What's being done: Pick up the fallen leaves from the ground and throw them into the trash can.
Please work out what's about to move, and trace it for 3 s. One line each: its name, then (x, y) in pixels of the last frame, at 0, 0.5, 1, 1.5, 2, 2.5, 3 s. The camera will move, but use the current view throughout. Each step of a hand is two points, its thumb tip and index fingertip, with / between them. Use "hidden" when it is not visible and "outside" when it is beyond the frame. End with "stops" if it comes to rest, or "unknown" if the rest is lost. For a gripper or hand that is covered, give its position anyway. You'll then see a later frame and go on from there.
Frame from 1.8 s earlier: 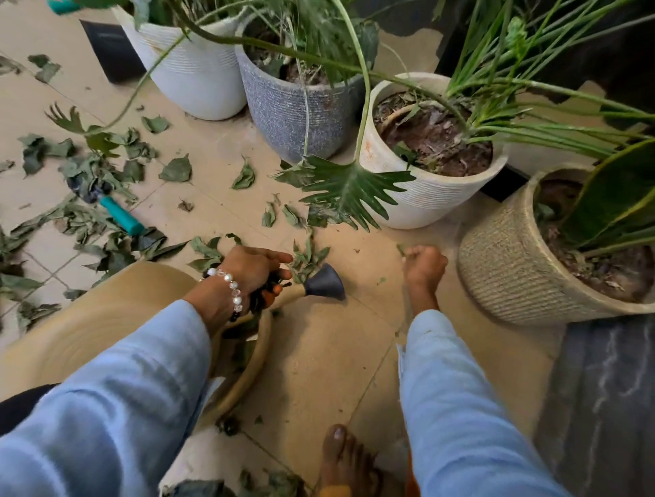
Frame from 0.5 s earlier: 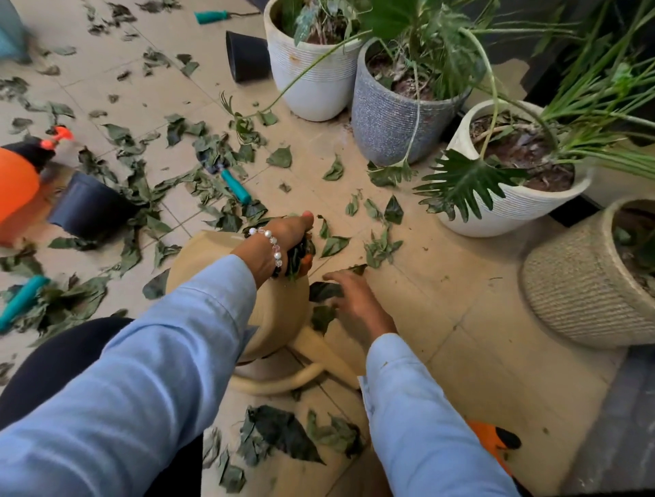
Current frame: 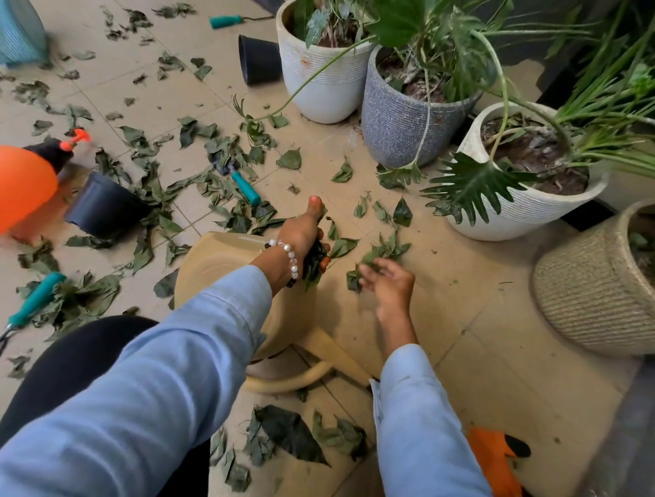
bunch of dry green leaves: (314, 261) (336, 258) (336, 247) (352, 272) (345, 254) (349, 277) (348, 271)
left hand: (320, 188)/(330, 229) (351, 213)/(337, 228) (350, 217)/(349, 225) (377, 215)/(359, 246) (352, 227)/(345, 238) (370, 254)/(358, 266) (358, 247)/(357, 256)
right hand: (360, 268)/(367, 257) (354, 240)/(339, 231) (363, 286)/(353, 279) (356, 260)/(343, 250) (366, 308)/(354, 282) (377, 296)/(379, 288) (392, 264)/(401, 255)

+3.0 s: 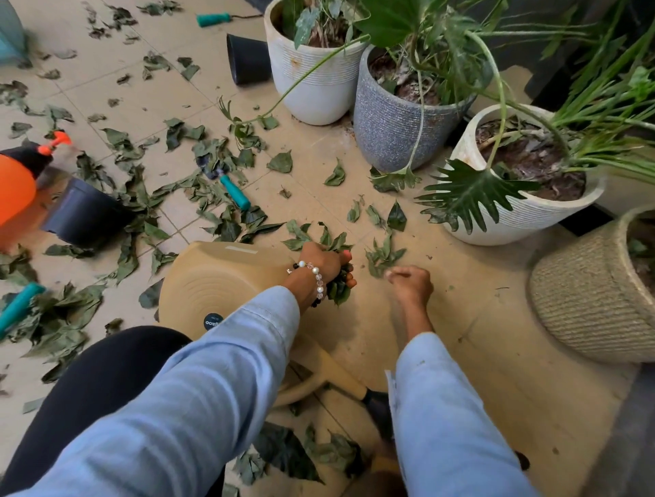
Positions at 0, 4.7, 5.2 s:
bunch of dry green leaves: (339, 282) hidden outside

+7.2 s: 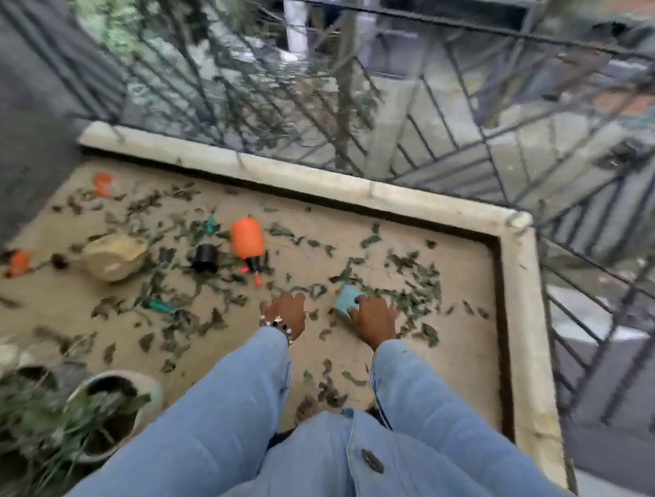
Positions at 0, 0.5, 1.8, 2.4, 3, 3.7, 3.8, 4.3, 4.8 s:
left hand: (296, 312)/(296, 300) (180, 295)/(177, 287) outside outside outside outside outside (7, 217)/(16, 218) (48, 241)/(52, 242)
right hand: (347, 307)/(354, 300) (226, 264)/(234, 258) outside outside outside outside outside (36, 229)/(45, 230) (67, 252)/(68, 250)

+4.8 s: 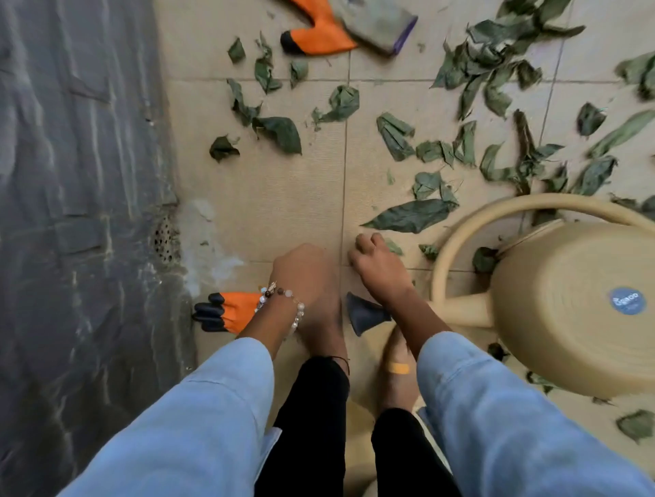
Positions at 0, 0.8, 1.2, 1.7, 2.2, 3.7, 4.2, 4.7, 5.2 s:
handful of dry green leaves: hidden (303, 246) (316, 245) (360, 239) (311, 212) (312, 250) (292, 228) (285, 208) (305, 222)
folded green leaf: (395, 136) (395, 136) (395, 136) (395, 136) (395, 136) (395, 136) (395, 136) (379, 131) hidden
left hand: (324, 260)/(321, 251) (326, 238)/(327, 242) (307, 209)/(319, 246) (345, 200)/(368, 222) (312, 176)/(330, 196) (293, 225)/(309, 233) (285, 207)/(300, 218) (272, 184)/(291, 195) (278, 173)/(320, 184)
right hand: (362, 262)/(355, 252) (427, 257)/(423, 244) (405, 222)/(391, 199) (346, 235)/(348, 233) (424, 186)/(430, 166) (363, 247)/(326, 243) (398, 247)/(381, 211) (379, 150)/(380, 150) (288, 198)/(276, 187)

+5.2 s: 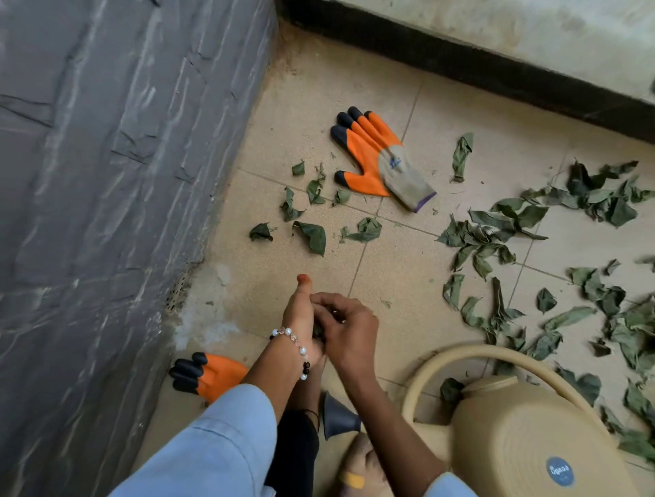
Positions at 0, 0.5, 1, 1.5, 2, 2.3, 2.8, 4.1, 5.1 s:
handful of dry green leaves: (318, 328) (303, 307) (288, 302) (267, 299) (262, 296) (261, 294) (259, 291) (273, 281) (256, 252)
broad dark green leaf: (311, 237) (311, 237) (311, 237) (311, 237) (291, 254) hidden hidden hidden hidden
left hand: (306, 278)/(338, 299) (301, 279)/(311, 297) (291, 279)/(297, 282) (272, 271)/(272, 273) (243, 252)/(273, 265) (264, 249)/(291, 269) (253, 256)/(262, 270) (246, 244)/(272, 268) (259, 216)/(261, 230)
right hand: (311, 305)/(304, 294) (385, 314)/(393, 300) (369, 238)/(370, 226) (323, 232)/(315, 213) (293, 254)/(279, 241) (262, 280)/(260, 266) (344, 247)/(340, 240) (272, 275)/(263, 256) (339, 193)/(335, 190)

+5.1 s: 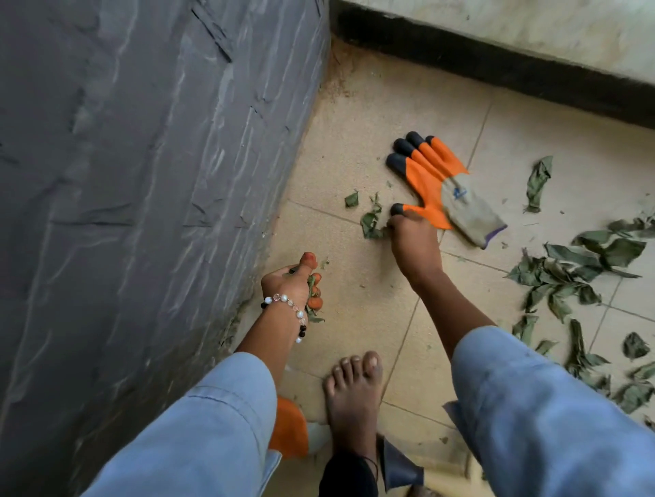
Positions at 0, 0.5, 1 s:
small green leaf scraps: (372, 221) (362, 233) hidden
left hand: (313, 255)/(316, 271) (315, 255)/(316, 270) (352, 248)/(369, 273)
right hand: (396, 225)/(390, 221) (371, 243)/(367, 238) (348, 313)/(337, 301)

